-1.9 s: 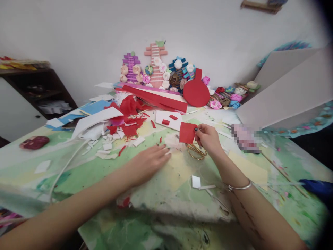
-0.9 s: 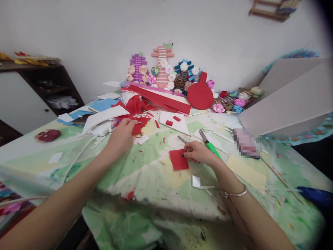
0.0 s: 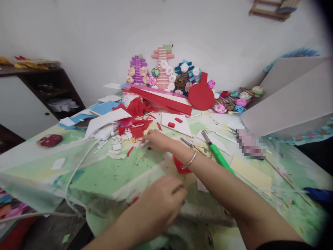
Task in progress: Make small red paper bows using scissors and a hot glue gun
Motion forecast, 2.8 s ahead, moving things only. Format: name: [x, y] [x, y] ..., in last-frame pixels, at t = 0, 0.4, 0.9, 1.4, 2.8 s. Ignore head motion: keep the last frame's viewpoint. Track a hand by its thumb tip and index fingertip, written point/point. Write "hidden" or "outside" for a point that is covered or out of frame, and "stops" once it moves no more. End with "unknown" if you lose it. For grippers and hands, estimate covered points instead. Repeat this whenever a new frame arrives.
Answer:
red paper square: [181, 166] [181, 158] [179, 159] [180, 155] [178, 152]
small white foam rectangle: [145, 143] [172, 127] [176, 152] [179, 151] [183, 149]
left hand: [180, 198]/[183, 201] [196, 190]/[193, 173] [196, 190]/[187, 169] [180, 174]/[185, 166] [166, 149]/[171, 145]
right hand: [151, 146]/[144, 144] [175, 133]/[169, 135] [184, 156]/[175, 151] [185, 154]/[180, 150] [189, 151]/[182, 157]

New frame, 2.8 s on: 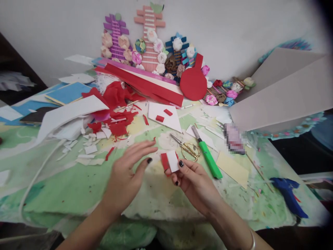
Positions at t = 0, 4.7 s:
red paper square: [166, 162] [172, 166]
small white foam rectangle: [173, 161] [168, 181]
blue hot glue gun: [288, 193] [199, 204]
left hand: [152, 157]/[158, 151] [173, 188]/[171, 177]
right hand: [179, 162]/[171, 167] [190, 227]/[192, 229]

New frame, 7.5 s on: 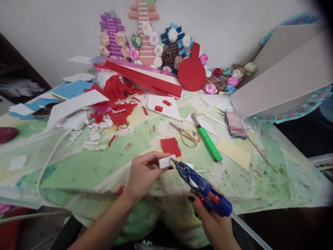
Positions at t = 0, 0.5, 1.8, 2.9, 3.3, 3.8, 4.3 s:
blue hot glue gun: [204, 189] [199, 192] [205, 188] [206, 192] [201, 197] [202, 198] [196, 196]
right hand: [190, 192]/[192, 200] [185, 195]/[188, 201] [191, 189]/[192, 193] [190, 193]/[193, 199] [186, 199]/[187, 205] [186, 200]/[188, 206] [181, 199]/[184, 206]

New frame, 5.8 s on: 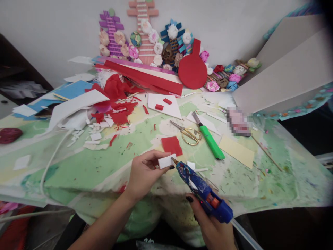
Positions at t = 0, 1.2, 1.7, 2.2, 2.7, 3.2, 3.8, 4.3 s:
small white foam rectangle: [167, 161] [166, 160] [166, 162] [177, 175] [194, 223] [187, 226] [183, 137] [168, 141]
blue hot glue gun: [204, 192] [252, 203] [270, 178] [280, 163] [285, 167] stops
left hand: [173, 165]/[171, 157] [173, 166]/[170, 156] [173, 169]/[170, 158] [180, 177]/[185, 172] [197, 226]/[213, 229] [196, 242]/[201, 235] [184, 182]/[177, 155] [185, 181]/[175, 156]
right hand: [188, 194]/[193, 206] [222, 193]/[220, 190] unknown

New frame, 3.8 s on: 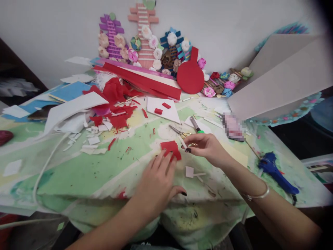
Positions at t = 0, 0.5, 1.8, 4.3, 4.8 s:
small white foam rectangle: [183, 142] [167, 145] stops
left hand: [183, 186]/[176, 159] [184, 185]/[174, 160] [179, 173]/[174, 162] unknown
right hand: [187, 150]/[184, 144] [174, 146]/[167, 144] [172, 145]/[164, 141] [171, 142]/[167, 143] [171, 143]/[166, 145]

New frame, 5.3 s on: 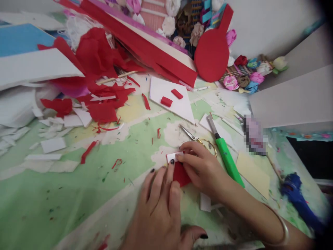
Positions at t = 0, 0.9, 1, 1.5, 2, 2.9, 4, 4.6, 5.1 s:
red paper square: [180, 172] [208, 179] [210, 173] [203, 174] [204, 178] [195, 185] [194, 175] [188, 171] [186, 174]
small white foam rectangle: [174, 158] [204, 156] [206, 153] [202, 151] [202, 154] [197, 162] [198, 156] [197, 154] [198, 158]
left hand: [199, 226]/[178, 181] [206, 165]/[205, 162] [210, 165]/[205, 164] [205, 157]/[201, 156] [199, 160]/[198, 162] [198, 164]/[191, 166] [203, 159]/[193, 158] [203, 167]/[198, 164] [198, 171]/[194, 169]
right hand: [185, 159]/[176, 161] [219, 163]/[242, 142] [222, 160]/[230, 135] [207, 154]/[200, 150] [208, 158]/[202, 155] [201, 166]/[197, 164] [203, 160]/[197, 157] [196, 157]/[192, 149] [197, 162]/[194, 151]

